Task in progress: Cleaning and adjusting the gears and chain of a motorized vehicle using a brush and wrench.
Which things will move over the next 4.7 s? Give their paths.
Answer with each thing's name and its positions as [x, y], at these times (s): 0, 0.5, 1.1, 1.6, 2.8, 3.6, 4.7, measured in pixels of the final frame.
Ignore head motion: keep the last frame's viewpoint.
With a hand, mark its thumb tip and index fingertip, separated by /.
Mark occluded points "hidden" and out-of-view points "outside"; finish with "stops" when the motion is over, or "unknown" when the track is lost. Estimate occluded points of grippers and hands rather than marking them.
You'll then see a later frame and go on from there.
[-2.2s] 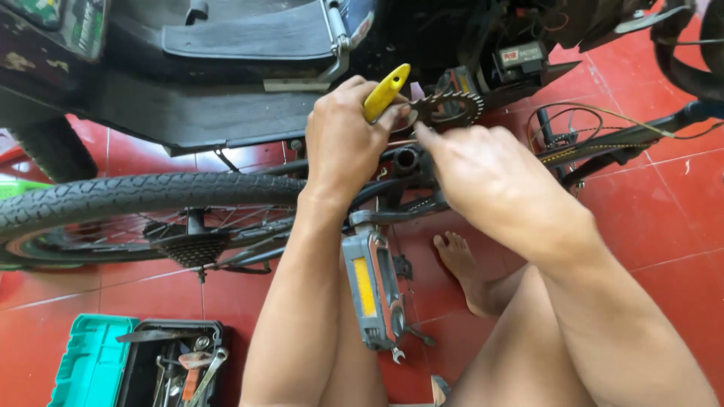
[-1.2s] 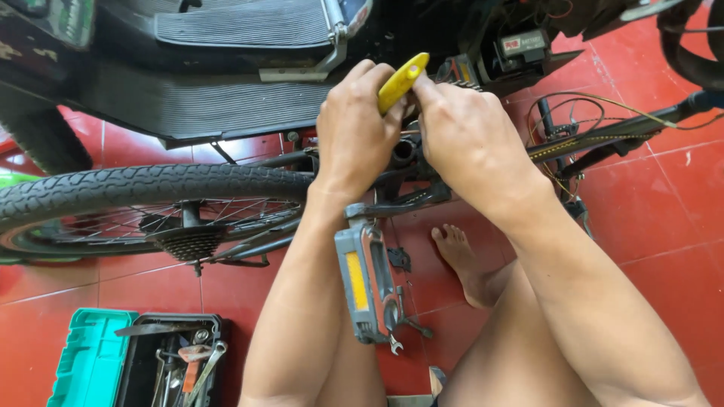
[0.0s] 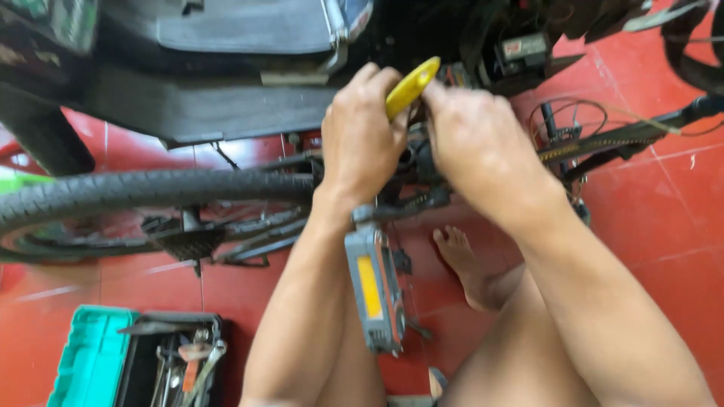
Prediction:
yellow-handled paintbrush: [400, 97] [399, 100] [398, 98] [393, 98] [319, 32] [343, 65] [348, 81]
thin rusty metal file: hidden hidden hidden [499, 124] [498, 75] [482, 74] [475, 80]
bicycle crankset with toothed chainring and pedals: [451, 100] [455, 97] [441, 109] [438, 115] [419, 115] stops
left hand: [402, 111]/[401, 89] [405, 115]/[400, 95] [416, 103]/[402, 92] [419, 100]/[407, 87] [317, 41]/[303, 20] [302, 45]/[316, 37] [307, 50]/[298, 29]
right hand: [436, 113]/[429, 104] [437, 125]/[429, 88] [471, 174]/[454, 131] [507, 143]/[493, 106] [494, 93]/[500, 72] [481, 87]/[481, 77] [477, 92]/[478, 80]

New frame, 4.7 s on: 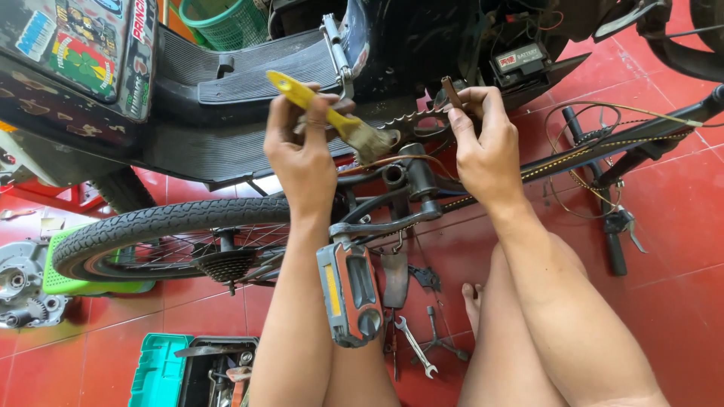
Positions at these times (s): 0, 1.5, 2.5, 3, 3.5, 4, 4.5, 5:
yellow-handled paintbrush: [335, 118] [378, 132] [375, 130] [373, 126] [372, 128] [374, 127] [372, 129] [369, 129]
thin rusty metal file: [455, 99] [429, 139] [427, 143] [422, 143] [415, 132] [423, 144] [420, 146] [434, 153]
left hand: [300, 100]/[292, 86] [410, 127]/[410, 120] [409, 127]/[409, 117] [407, 125]/[409, 116] [402, 126]/[407, 114] [405, 128]/[411, 117] [406, 128]/[409, 119] [403, 128]/[405, 119]
right hand: [458, 109]/[459, 99] [420, 140]/[422, 115] [418, 138]/[413, 113] [420, 140]/[409, 103] [417, 130]/[405, 92] [421, 137]/[410, 108] [423, 146]/[409, 110] [439, 164]/[424, 131]

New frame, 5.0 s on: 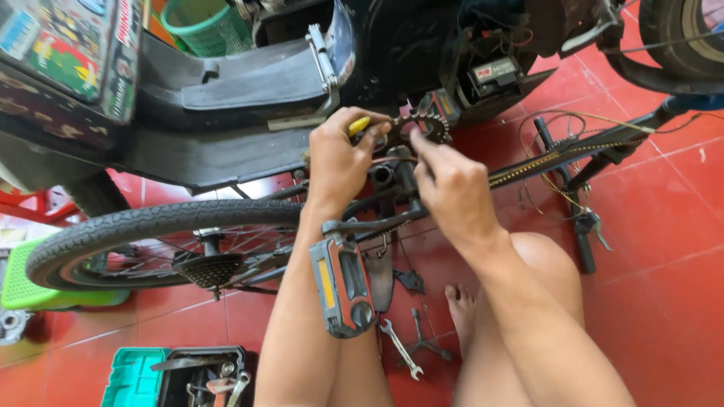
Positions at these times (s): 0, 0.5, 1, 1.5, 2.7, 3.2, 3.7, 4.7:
yellow-handled paintbrush: [354, 129] [340, 132] [351, 130] stops
thin rusty metal file: [416, 151] [424, 155] [397, 137] [402, 144] [406, 148] [427, 141] [402, 128] [405, 133]
right hand: [421, 163]/[406, 131] [416, 146]/[407, 118] [395, 133]/[383, 104] [404, 143]/[388, 111] [412, 156]/[398, 130] [422, 151]/[419, 131] [394, 128]/[393, 117] [391, 125]/[381, 105]

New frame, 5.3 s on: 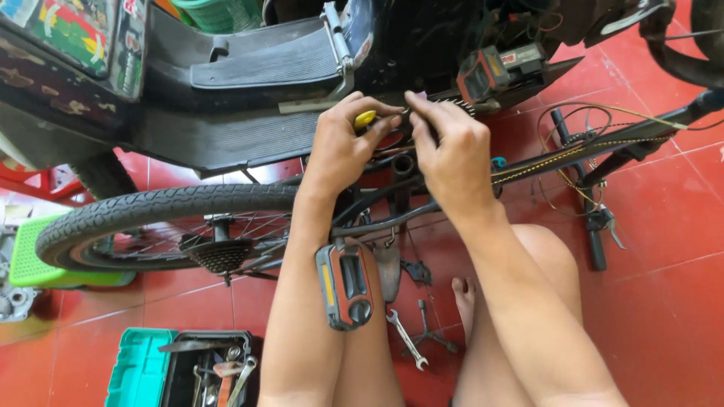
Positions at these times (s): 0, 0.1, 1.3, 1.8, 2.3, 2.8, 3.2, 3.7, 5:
thin rusty metal file: [427, 127] [429, 135] [456, 145] [434, 125] [433, 129] [428, 119] [436, 132] [430, 120] [452, 122]
bicycle crankset with toothed chainring and pedals: [407, 122] [409, 120] [422, 121] [413, 122] [413, 123] [412, 120] [416, 119] [412, 120] [425, 115]
right hand: [413, 115]/[402, 95] [415, 122]/[403, 100] [443, 131]/[433, 107] [422, 115]/[415, 94] [426, 122]/[417, 102] [423, 106]/[409, 84] [431, 125]/[421, 100] [423, 108]/[411, 82] [455, 121]/[452, 115]

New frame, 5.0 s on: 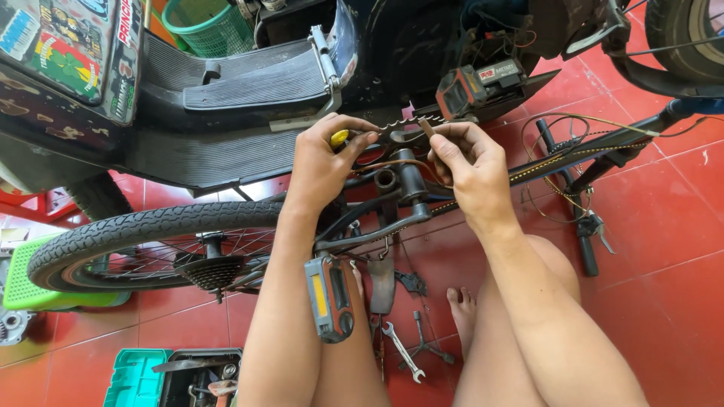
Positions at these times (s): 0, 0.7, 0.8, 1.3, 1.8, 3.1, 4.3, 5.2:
yellow-handled paintbrush: [337, 139] [340, 146] [344, 148] [361, 142] [360, 141] [353, 144] [351, 146] [361, 144]
thin rusty metal file: [432, 138] [419, 135] [412, 136] [408, 136] [406, 145] [436, 160] [427, 158] hidden
bicycle crankset with toothed chainring and pedals: [406, 132] [396, 136] [392, 140] [392, 139] [395, 138] [405, 136] [404, 131] [410, 132]
right hand: [435, 137]/[433, 131] [408, 127]/[411, 114] [398, 127]/[401, 115] [398, 124]/[389, 104] [405, 141]/[392, 114] [432, 154]/[420, 129] [423, 155]/[409, 128] [404, 155]/[388, 117]

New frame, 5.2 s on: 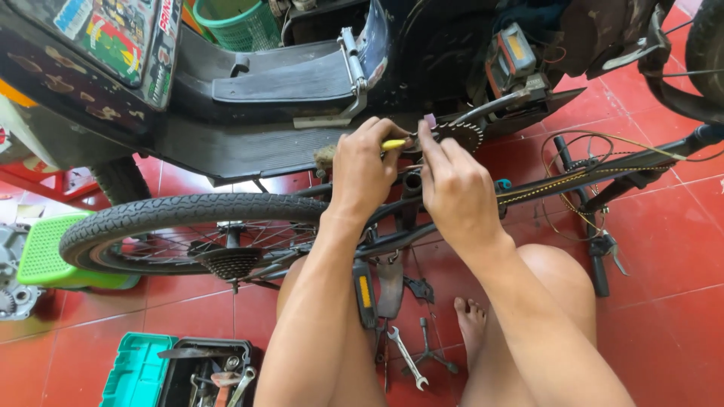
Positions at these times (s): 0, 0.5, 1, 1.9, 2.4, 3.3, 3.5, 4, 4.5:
left hand: [401, 147]/[406, 141] [400, 148]/[405, 142] [403, 149]/[406, 144] [406, 145]/[407, 143] [417, 142]/[419, 133] [411, 144]/[419, 134] stops
right hand: [428, 160]/[417, 121] [423, 150]/[413, 111] [428, 152]/[416, 112] [435, 179]/[424, 148] [442, 152]/[430, 121] [430, 150]/[419, 108] [434, 158]/[419, 117] [431, 151]/[416, 111] [428, 150]/[417, 114]

